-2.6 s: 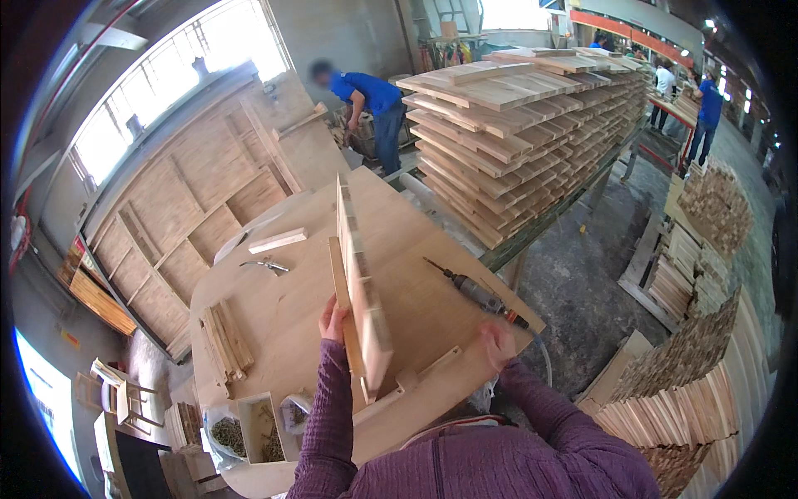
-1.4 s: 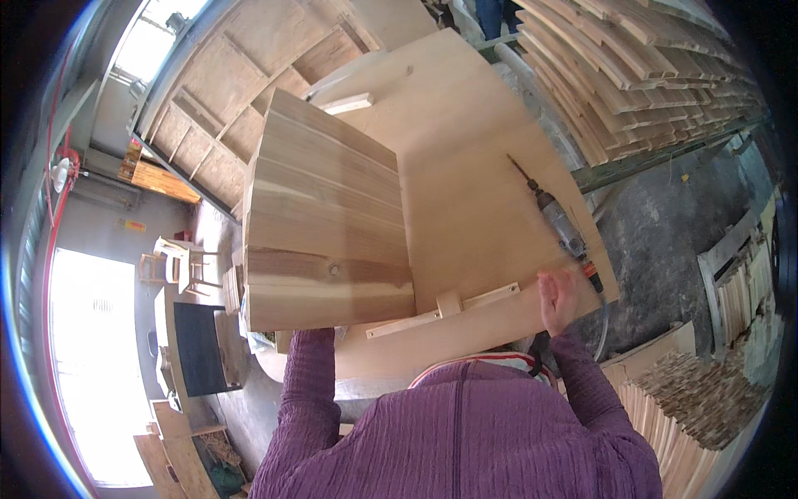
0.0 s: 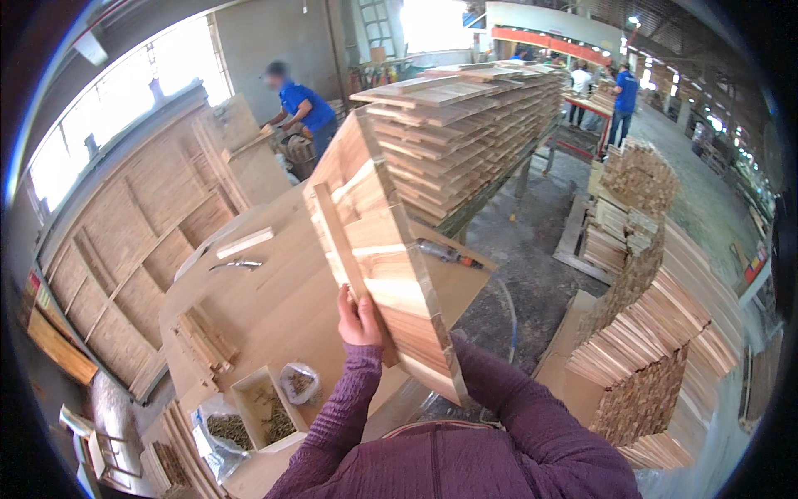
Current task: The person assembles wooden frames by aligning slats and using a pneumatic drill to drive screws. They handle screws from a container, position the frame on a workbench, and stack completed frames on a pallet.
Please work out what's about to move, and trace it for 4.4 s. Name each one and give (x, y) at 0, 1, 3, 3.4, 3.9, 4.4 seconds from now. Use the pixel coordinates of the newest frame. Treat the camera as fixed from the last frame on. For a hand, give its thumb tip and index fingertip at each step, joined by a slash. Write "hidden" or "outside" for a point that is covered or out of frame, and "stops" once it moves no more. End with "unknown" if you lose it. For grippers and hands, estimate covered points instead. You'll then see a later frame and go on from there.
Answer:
wooden panel with attached slat: (378, 256) (458, 327) outside outside outside outside
left hand: (364, 300)/(346, 286) (363, 312)/(362, 305) outside outside stops
right hand: (393, 310)/(378, 301) (509, 389)/(496, 363) outside outside outside outside

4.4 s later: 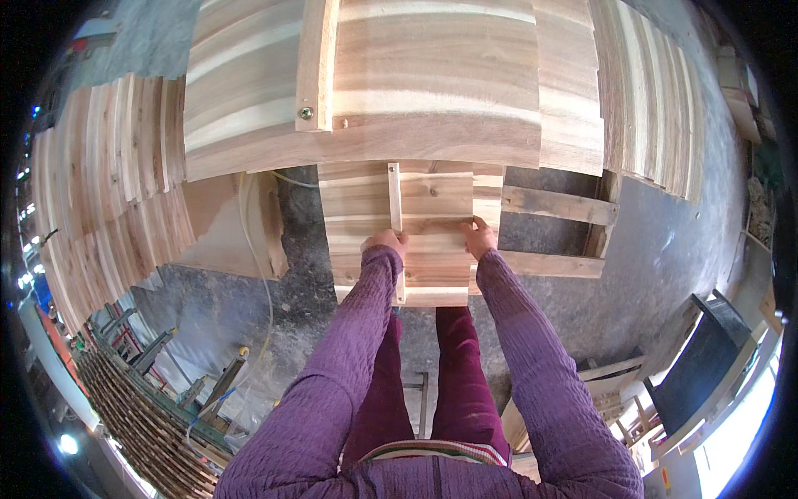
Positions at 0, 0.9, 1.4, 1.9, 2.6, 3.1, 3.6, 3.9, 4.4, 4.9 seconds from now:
stack of striped wooden panels: (648, 119) (648, 119) (648, 119) (648, 119) (648, 119) (648, 119) (648, 119) (648, 119) (648, 119) (646, 100)
left hand: (408, 233)/(400, 240) (415, 274)/(408, 259) (372, 311)/(368, 301) (290, 354)/(286, 341) (370, 323)/(371, 305) (364, 381)/(359, 365) (340, 398)/(342, 389) (378, 377)/(378, 371) (564, 195)/(540, 191) (573, 120)/(530, 113)
right hand: (466, 223)/(472, 216) (477, 317)/(485, 307) (452, 333)/(460, 321) (437, 363)/(444, 350) (502, 360)/(507, 347) (529, 352)/(534, 340) (535, 370)/(541, 357) (554, 357)/(555, 345) (660, 270)/(653, 265) (691, 177)/(678, 169)

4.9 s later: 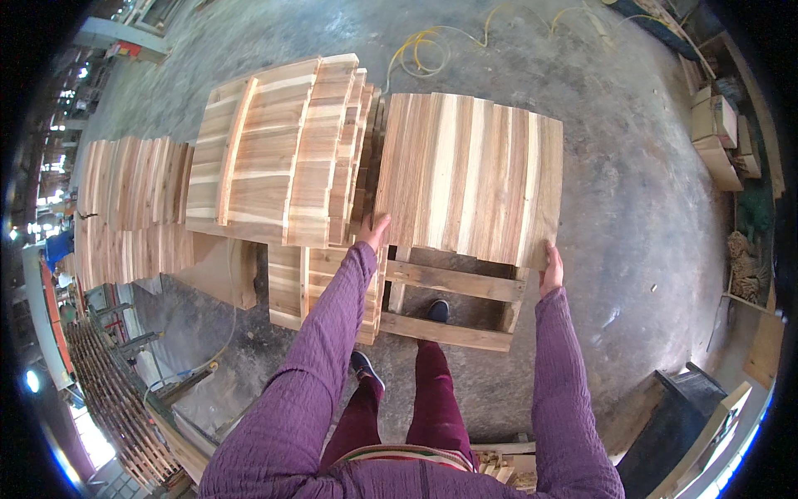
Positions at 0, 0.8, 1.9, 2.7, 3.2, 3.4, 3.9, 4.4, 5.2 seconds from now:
striped wooden panel: (469, 175) (465, 237) (433, 330) (254, 378) (168, 384) (148, 361) (105, 245) (100, 189) (104, 215)
stack of striped wooden panels: (469, 181) (466, 242) (451, 323) (310, 355) (221, 347) (202, 325) (164, 223) (158, 175) (149, 139)
left hand: (389, 211)/(377, 208) (384, 275)/(378, 269) (376, 317)/(369, 302) (242, 381)/(253, 377) (181, 414)/(188, 406) (163, 397)/(168, 389) (108, 288)/(114, 282) (102, 230)/(100, 231) (109, 257)/(108, 257)
right hand: (552, 243)/(546, 238) (543, 304)/(535, 296) (547, 338)/(533, 331) (305, 349)/(311, 346) (170, 329)/(183, 326) (151, 307)/(162, 307) (117, 188)/(124, 193) (116, 161)/(123, 142) (123, 179)/(133, 159)

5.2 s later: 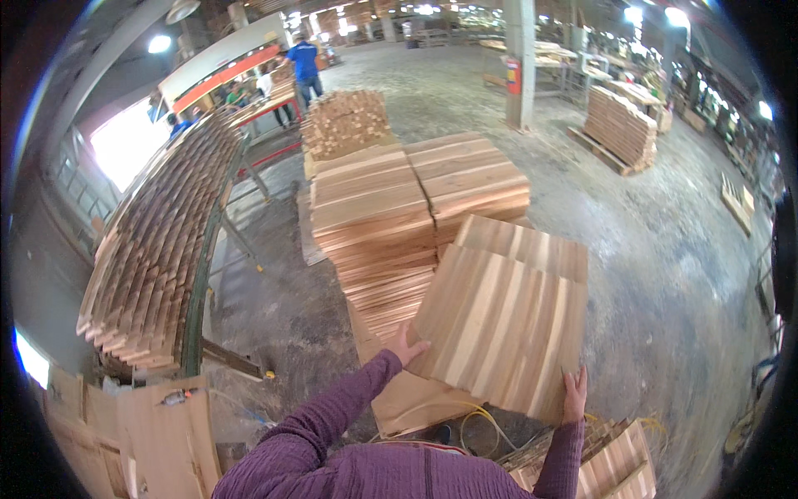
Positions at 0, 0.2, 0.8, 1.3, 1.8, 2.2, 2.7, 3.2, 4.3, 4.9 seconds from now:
striped wooden panel: (499, 328) (471, 365) (166, 376) (161, 491) (161, 462) (167, 462) (180, 465) stops
left hand: (431, 345)/(413, 317) (404, 383)/(385, 356) (194, 444)/(188, 433) outside outside outside outside outside outside outside
right hand: (568, 375)/(580, 364) (548, 413)/(542, 404) (204, 414)/(200, 394) (158, 475)/(147, 477) (166, 445)/(159, 456) (166, 429)/(159, 419) (180, 421)/(179, 417) (186, 423)/(186, 420) (200, 375)/(195, 389) (203, 375)/(203, 389)

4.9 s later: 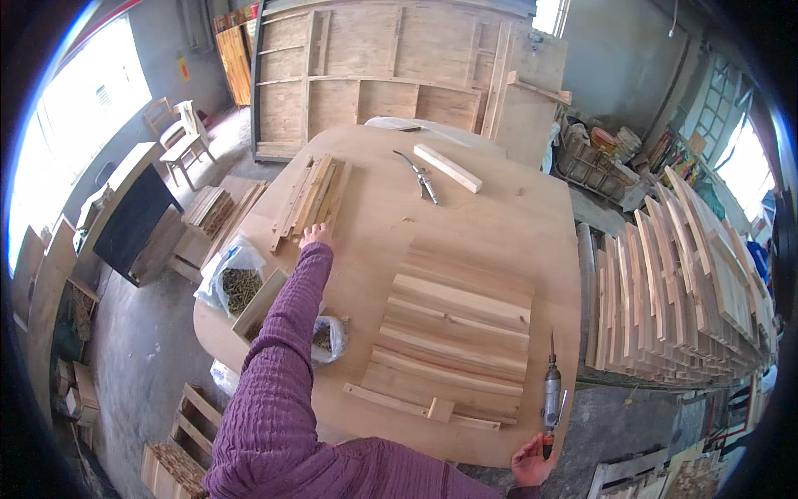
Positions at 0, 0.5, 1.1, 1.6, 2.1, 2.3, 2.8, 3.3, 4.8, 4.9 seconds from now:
pneumatic drill with hose: (551, 395) (552, 401) (575, 423) (583, 452) (581, 428) (574, 425) (577, 418) (586, 407) stops
wooden slat with holes: (328, 197) (350, 223) (379, 278) (470, 313) (463, 321) (464, 324) (464, 323) (460, 334) stops
left hand: (332, 238)/(324, 228) (334, 270)/(323, 254) (374, 305)/(384, 299) (464, 375)/(460, 366) (456, 385)/(453, 374) (456, 386)/(455, 375) (457, 386)/(457, 372) (317, 316)/(319, 311) (246, 291)/(246, 280) (249, 291)/(249, 280)
right hand: (557, 448)/(542, 434) (557, 450)/(542, 435) (616, 463)/(602, 466) (655, 418)/(638, 436) (606, 392)/(606, 391) (595, 392)/(599, 388) (590, 389)/(603, 382) (572, 391)/(577, 382) stops

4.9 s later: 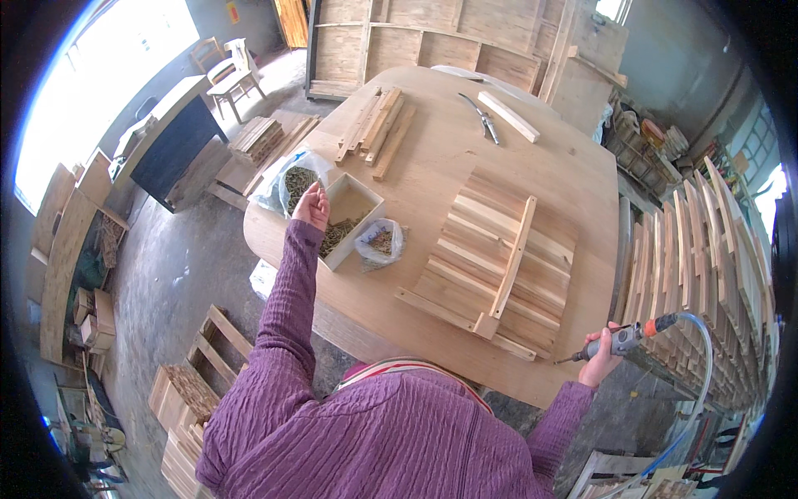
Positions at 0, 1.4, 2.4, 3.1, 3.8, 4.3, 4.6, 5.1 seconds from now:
pneumatic drill with hose: (621, 339) (615, 359) (598, 398) (596, 372) (588, 367) (586, 362) (584, 380) (583, 380)
plastic bag of screws with blue print: (292, 182) (300, 183) (323, 207) (342, 209) (329, 197) (347, 189) (335, 193) (363, 190)
left hand: (317, 191)/(319, 182) (277, 160)/(280, 150) (293, 175)/(298, 163) (306, 189)/(306, 194) (310, 179)/(315, 162) (316, 152)/(319, 139) (315, 219)/(317, 202) (336, 214)/(343, 199)
right hand: (607, 330)/(613, 325) (605, 340)/(612, 338) (604, 371)/(610, 371) (590, 348)/(601, 346) (577, 347)/(592, 343) (573, 344)/(590, 341) (574, 355)/(590, 354) (576, 355)/(591, 354)

